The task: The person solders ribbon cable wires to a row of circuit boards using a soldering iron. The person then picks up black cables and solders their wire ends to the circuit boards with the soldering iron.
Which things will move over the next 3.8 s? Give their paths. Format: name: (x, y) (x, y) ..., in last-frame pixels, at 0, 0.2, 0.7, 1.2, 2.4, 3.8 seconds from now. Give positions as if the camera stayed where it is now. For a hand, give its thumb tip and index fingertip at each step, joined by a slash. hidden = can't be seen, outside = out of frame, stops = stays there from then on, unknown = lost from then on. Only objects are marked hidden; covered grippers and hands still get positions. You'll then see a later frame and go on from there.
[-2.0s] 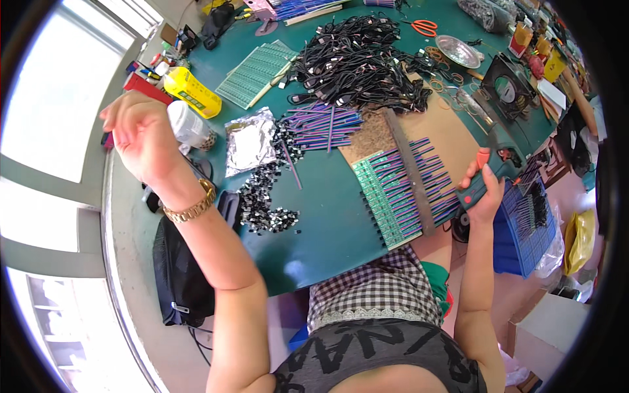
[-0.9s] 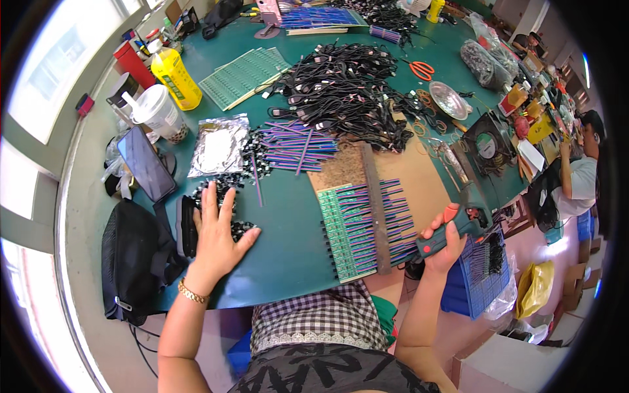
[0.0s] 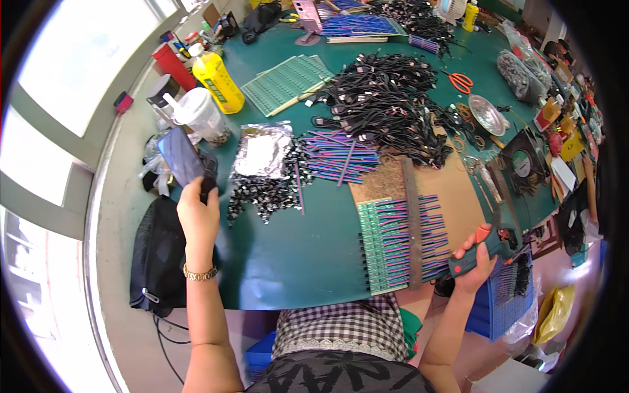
green soldering gun: (499, 236) (499, 236) (495, 240) (498, 239) (501, 241) (396, 305)
small black case: (207, 179) (143, 179) (145, 179) (163, 193) stops
left hand: (210, 193)/(197, 175) (155, 181)/(137, 172) (168, 180)/(157, 171) (263, 189)/(260, 187) (305, 194)/(307, 190) (345, 234)/(355, 230)
right hand: (483, 244)/(484, 225) (483, 244)/(485, 225) (481, 245)/(484, 225) (481, 245)/(484, 225) (484, 246)/(486, 226) (377, 321)/(379, 315)

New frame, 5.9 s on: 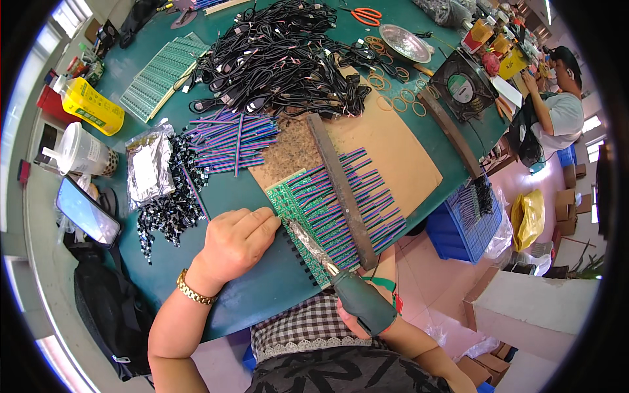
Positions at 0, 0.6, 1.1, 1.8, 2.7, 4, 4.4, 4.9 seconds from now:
green soldering gun: (349, 288) (374, 281) (403, 276) (418, 270) (400, 267) (340, 286) stops
left hand: (270, 228)/(275, 221) (268, 229)/(275, 221) (304, 252)/(310, 219) (288, 260)/(290, 225) (203, 174)/(204, 171) (259, 230)/(267, 226) stops
right hand: (336, 318)/(335, 302) (351, 308)/(349, 296) (373, 301)/(374, 283) (392, 298)/(394, 272) (380, 296)/(379, 271) (326, 313)/(327, 296) (330, 307)/(331, 301) (328, 314)/(331, 301)

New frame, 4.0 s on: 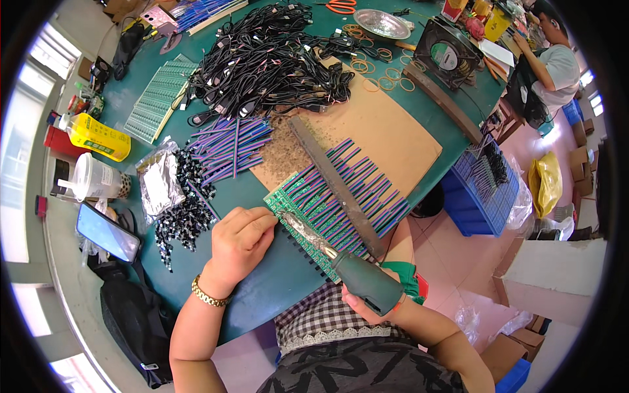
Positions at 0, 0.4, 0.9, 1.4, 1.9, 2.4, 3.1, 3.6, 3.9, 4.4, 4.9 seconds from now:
green soldering gun: (354, 271) (353, 271) (355, 271) (361, 274) (371, 262) (372, 264) (370, 262) (354, 261) (350, 260) (351, 260) (343, 257)
left hand: (267, 225)/(273, 221) (266, 224)/(272, 221) (267, 226)/(273, 221) (266, 225)/(272, 219) (261, 221)/(264, 217) (212, 189)/(209, 181) (207, 189)/(204, 190) (262, 210)/(262, 205) (263, 217)/(265, 212) stops
right hand: (344, 300)/(342, 283) (346, 294)/(347, 288) (346, 301)/(347, 288) (350, 301)/(350, 290) (357, 295)/(354, 276) (358, 295)/(354, 276) (357, 291)/(358, 279) (344, 293)/(346, 277) (340, 292)/(341, 271) (343, 294)/(343, 276) (342, 291)/(342, 271)

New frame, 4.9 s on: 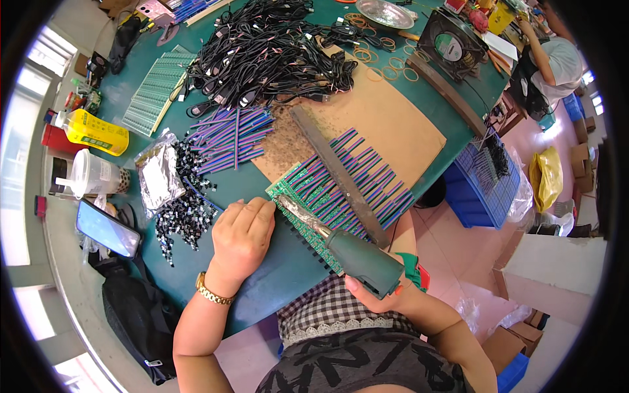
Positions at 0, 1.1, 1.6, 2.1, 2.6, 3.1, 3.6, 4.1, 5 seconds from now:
green soldering gun: (347, 250) (353, 255) (347, 256) (365, 247) (364, 247) (361, 245) (359, 240) (364, 238) (344, 246)
left hand: (266, 211)/(271, 204) (268, 214)/(272, 205) (268, 213)/(272, 204) (257, 211)/(260, 204) (213, 192)/(212, 187) (259, 196)/(254, 195) (257, 197)/(261, 193) (260, 199)/(265, 196) (259, 204)/(265, 201)

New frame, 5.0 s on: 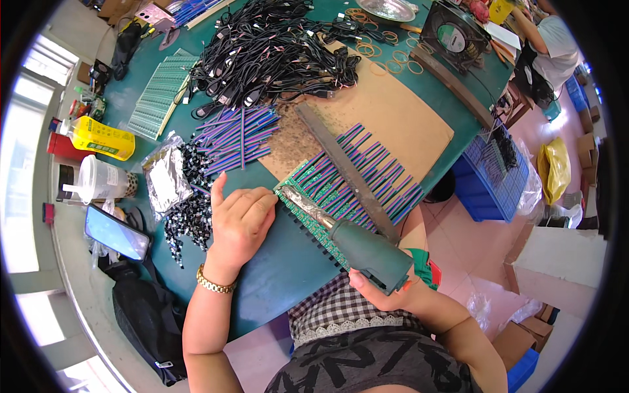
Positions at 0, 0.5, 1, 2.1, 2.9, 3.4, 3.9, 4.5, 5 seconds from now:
green soldering gun: (354, 243) (343, 240) (344, 247) (355, 248) (440, 231) (481, 222) (475, 230) (380, 221) (380, 224)
black USB cable: hidden hidden hidden hidden (267, 71) (245, 143) (280, 221) (311, 288) (311, 286)
left hand: (268, 202)/(273, 200) (269, 203)/(272, 198) (268, 204)/(273, 198) (268, 206)/(273, 198) (270, 79)/(268, 66) (243, 157)/(239, 152) (282, 229)/(282, 218) (335, 285)/(326, 281) (332, 281)/(332, 279)
right hand: (351, 280)/(351, 257) (345, 281)/(346, 257) (349, 285)/(347, 261) (351, 281)/(353, 264) (416, 270)/(414, 242) (459, 255)/(454, 228) (449, 274)/(445, 238) (353, 279)/(355, 243) (353, 276)/(352, 254)

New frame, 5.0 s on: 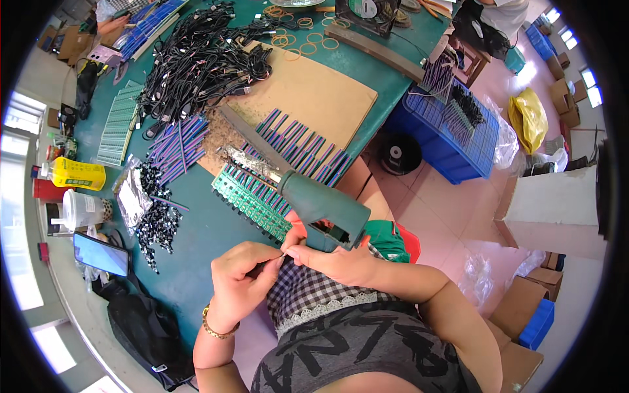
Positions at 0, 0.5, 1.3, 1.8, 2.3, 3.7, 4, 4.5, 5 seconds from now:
green soldering gun: (307, 196) (306, 196) (345, 212) (397, 293) (390, 284) (391, 283) (406, 272) (399, 260) (394, 256)
black USB cable: (258, 268) (257, 267) (242, 261) (270, 255) (269, 255) (273, 258) (275, 257) (281, 254) (250, 259)
left hand: (278, 261)/(276, 259) (277, 258)/(275, 254) (264, 249)/(262, 250) (284, 246)/(284, 243) (284, 245)/(283, 244) (285, 247)/(283, 248) (286, 247)/(284, 247) (289, 243)/(286, 243) (212, 97)/(215, 90)
right hand: (290, 251)/(285, 230) (291, 251)/(285, 215) (313, 259)/(312, 242) (382, 301)/(386, 289) (382, 303)/(377, 287) (385, 295)/(378, 287) (386, 301)/(375, 280) (378, 290)/(374, 282) (378, 281)/(373, 261)

